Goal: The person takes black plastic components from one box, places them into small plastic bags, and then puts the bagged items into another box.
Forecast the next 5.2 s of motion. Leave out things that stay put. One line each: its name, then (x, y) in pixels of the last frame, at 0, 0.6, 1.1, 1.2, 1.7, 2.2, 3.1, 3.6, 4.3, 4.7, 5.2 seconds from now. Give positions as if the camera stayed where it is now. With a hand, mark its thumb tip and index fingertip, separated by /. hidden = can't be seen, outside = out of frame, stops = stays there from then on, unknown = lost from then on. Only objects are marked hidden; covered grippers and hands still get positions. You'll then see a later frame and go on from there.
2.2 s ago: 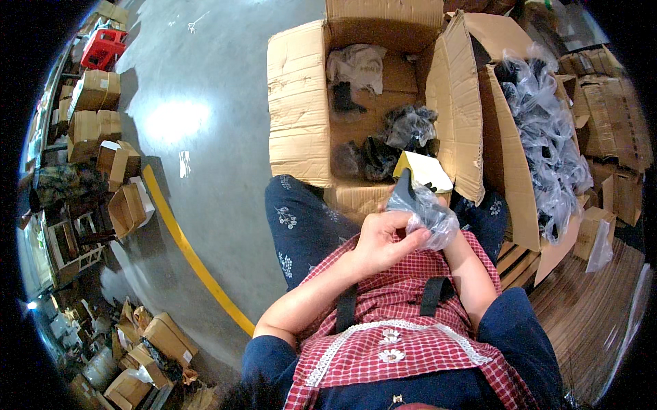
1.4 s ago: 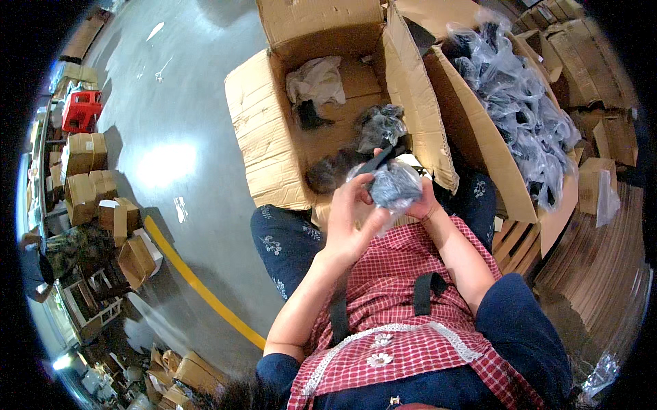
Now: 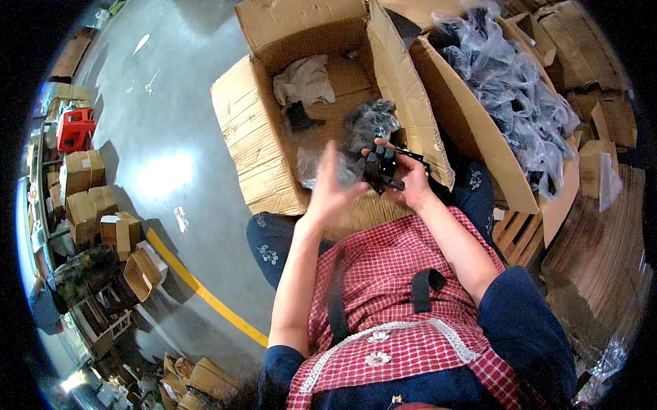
bunch of black plastic corner pieces: (385, 169) (379, 173) (397, 196) (392, 190) (380, 183) (385, 187) (333, 189) (287, 206) (355, 263) (347, 269) (342, 268)
small clear plastic bag: (318, 167) (334, 170) stops
sticker sheet with yellow backing: (404, 157) (404, 157) (404, 157) (404, 157) (404, 157) (404, 157) (393, 169) (374, 243) (457, 300) (455, 314) (438, 341)
left hand: (361, 185)/(331, 143) (367, 190)/(366, 156) (392, 232)/(386, 174) (394, 228)/(377, 179) (387, 207)/(364, 181) (375, 200)/(380, 213) (336, 200)/(344, 203) (281, 220)/(294, 217) (341, 290)/(367, 269) (341, 293)/(359, 272) (352, 290)/(363, 279)
right hand: (396, 151)/(376, 140) (386, 159)/(367, 151) (391, 178)/(376, 182) (384, 174)/(373, 180) (370, 169)/(367, 161) (375, 165)/(370, 164) (393, 181)/(391, 159) (396, 220)/(385, 229) (508, 224)/(497, 238) (484, 229)/(476, 240) (475, 243)/(481, 222)

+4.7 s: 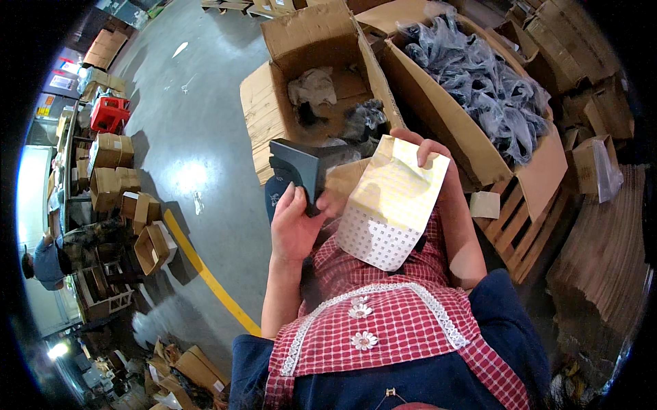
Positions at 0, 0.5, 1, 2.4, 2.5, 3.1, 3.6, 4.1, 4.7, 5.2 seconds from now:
bunch of black plastic corner pieces: (306, 169) (309, 186) (304, 197) (315, 198) (316, 198) (322, 194) (339, 193) (335, 192) (334, 194) (346, 201)
sticker sheet with yellow backing: (392, 203) (376, 229) (372, 247) (371, 230) (371, 230) (367, 239) (381, 255) (378, 243) (377, 243) (383, 255)
left hand: (299, 187)/(317, 179) (316, 207)/(327, 202) (312, 220)/(318, 206) (329, 228)/(338, 218) (330, 228)/(338, 219) (328, 218)/(339, 216) (352, 223)/(359, 221) (344, 219)/(353, 220) (344, 222)/(353, 220) (361, 222)/(361, 224)
right hand: (426, 153)/(424, 166) (433, 182)/(435, 161) (384, 248)/(390, 216) (391, 211)/(391, 200) (392, 212)/(391, 199) (395, 219)/(397, 211) (378, 200)/(380, 196) (405, 228)/(407, 217) (405, 225)/(408, 213) (377, 213)/(380, 206)

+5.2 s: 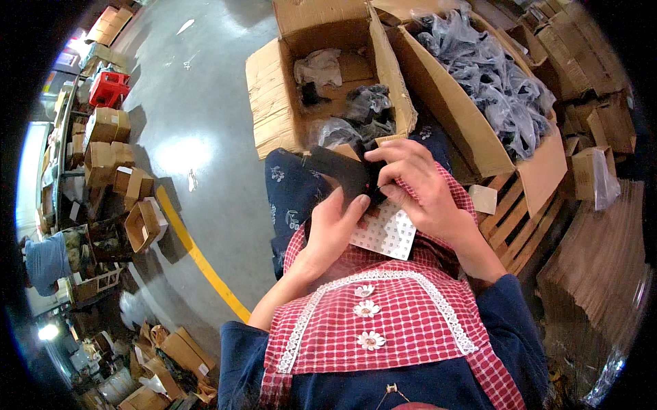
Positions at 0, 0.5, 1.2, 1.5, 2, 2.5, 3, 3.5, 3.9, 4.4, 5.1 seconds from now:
left hand: (365, 197)/(365, 200) (365, 194)/(363, 204) (367, 198)/(363, 203) (368, 198)/(364, 207) (367, 195)/(365, 202) (371, 197)/(368, 201) (371, 197)/(366, 201) (372, 199)/(371, 202) (360, 193)/(370, 190) (366, 198)/(367, 199) (354, 195)/(360, 187)
right hand: (385, 186)/(389, 179) (385, 182)/(388, 177) (385, 185)/(389, 183) (387, 180)/(391, 174) (381, 205)/(383, 199) (387, 179)/(388, 175) (386, 177)/(389, 178) (389, 176)/(390, 155) (394, 183)/(396, 155) (390, 178)/(401, 146) (407, 216)/(404, 198)

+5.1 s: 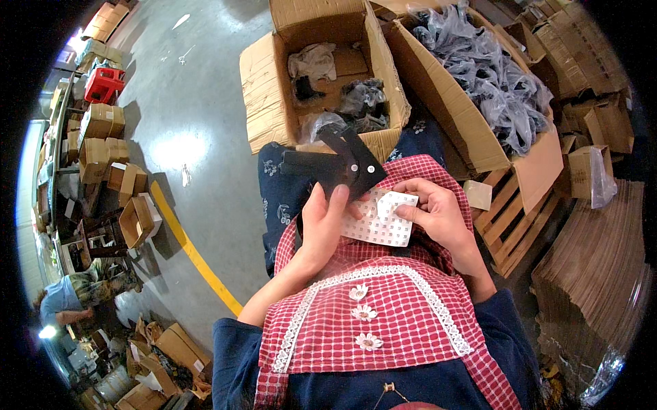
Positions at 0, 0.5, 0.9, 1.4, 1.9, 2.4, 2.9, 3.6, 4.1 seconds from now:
bunch of black plastic corner pieces: (341, 167) (345, 169) (345, 170) (346, 170) (345, 169) (345, 168) (345, 168) (347, 169) (359, 178)
sticker sheet with yellow backing: (380, 217) (384, 219) (381, 221) (380, 223) (380, 223) (380, 225) (379, 225) (380, 228) (386, 234)
left hand: (345, 188)/(352, 181) (352, 193)/(354, 186) (352, 192)/(353, 183) (353, 191)/(355, 183) (355, 189)/(355, 192) (354, 189)/(355, 192) (352, 191)/(354, 189) (354, 192)/(355, 188) (369, 198)/(362, 198)
right hand: (399, 210)/(396, 192) (405, 209)/(410, 195) (408, 211)/(412, 199) (410, 214)/(409, 201) (412, 214)/(413, 199) (414, 215)/(416, 195) (413, 216)/(415, 195) (417, 215)/(415, 195) (394, 189)/(385, 169)

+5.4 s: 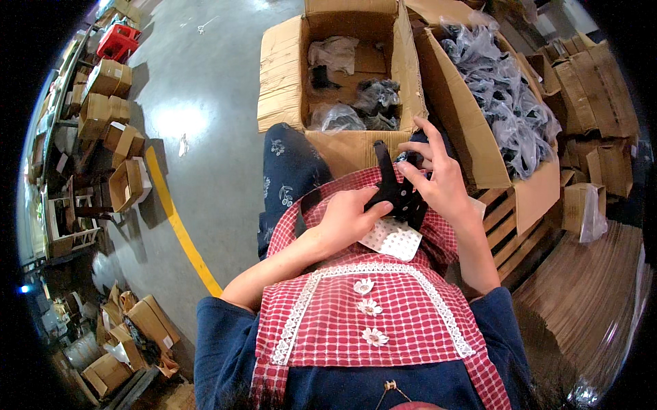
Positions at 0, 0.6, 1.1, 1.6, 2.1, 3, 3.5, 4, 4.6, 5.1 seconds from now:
bunch of black plastic corner pieces: (397, 194) (401, 198) (395, 195) (401, 189) (430, 175) (404, 159) (409, 187) (410, 193) (404, 186) (396, 182)
sticker sheet with yellow backing: (392, 238) (388, 237) (386, 237) (382, 236) (369, 179) (355, 110) stops
left hand: (389, 205)/(380, 205) (391, 204)/(380, 209) (390, 207)/(378, 211) (393, 210)/(376, 214) (360, 148)/(359, 153) (402, 199)/(396, 125) (387, 178)/(399, 168) (383, 196)/(403, 181) (386, 176)/(395, 155) (378, 167)/(387, 161)
right hand: (403, 164)/(421, 120) (407, 180)/(410, 174) (394, 184)/(401, 175) (404, 164)/(394, 155) (450, 145)/(443, 150) (420, 157)/(413, 140) (423, 189)/(413, 156) (436, 194)/(429, 175) (444, 173)/(436, 173) (434, 177)/(429, 173)

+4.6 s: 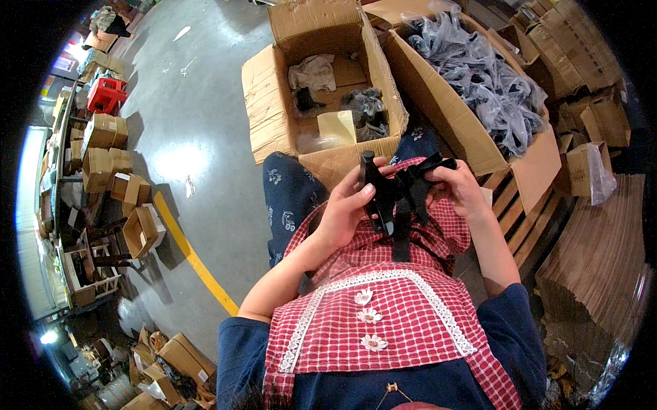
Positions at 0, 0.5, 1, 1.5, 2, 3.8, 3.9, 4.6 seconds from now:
bunch of black plastic corner pieces: (395, 192) (388, 189) (389, 204) (385, 193) (386, 191) (378, 181) (377, 181) (378, 103)
small clear plastic bag: (311, 142) (311, 142) (311, 142) (311, 142) (311, 142) (311, 142) (311, 142) (336, 122)
sticker sheet with yellow backing: (337, 128) (337, 128) (337, 128) (337, 128) (337, 128) (339, 126) (338, 128) (355, 104)
left hand: (373, 185)/(381, 164) (366, 178)/(375, 170) (373, 181)/(401, 190) (365, 174)/(385, 184) (366, 172)/(382, 176) (341, 143)/(330, 137) (339, 146)/(330, 141) (312, 136)/(309, 133)
right hand: (432, 170)/(425, 172) (424, 177)/(418, 173) (408, 192)/(400, 177) (433, 165)/(425, 162) (441, 195)/(435, 181) (390, 173)/(387, 170) (390, 173)/(387, 169) (400, 111)/(399, 99)

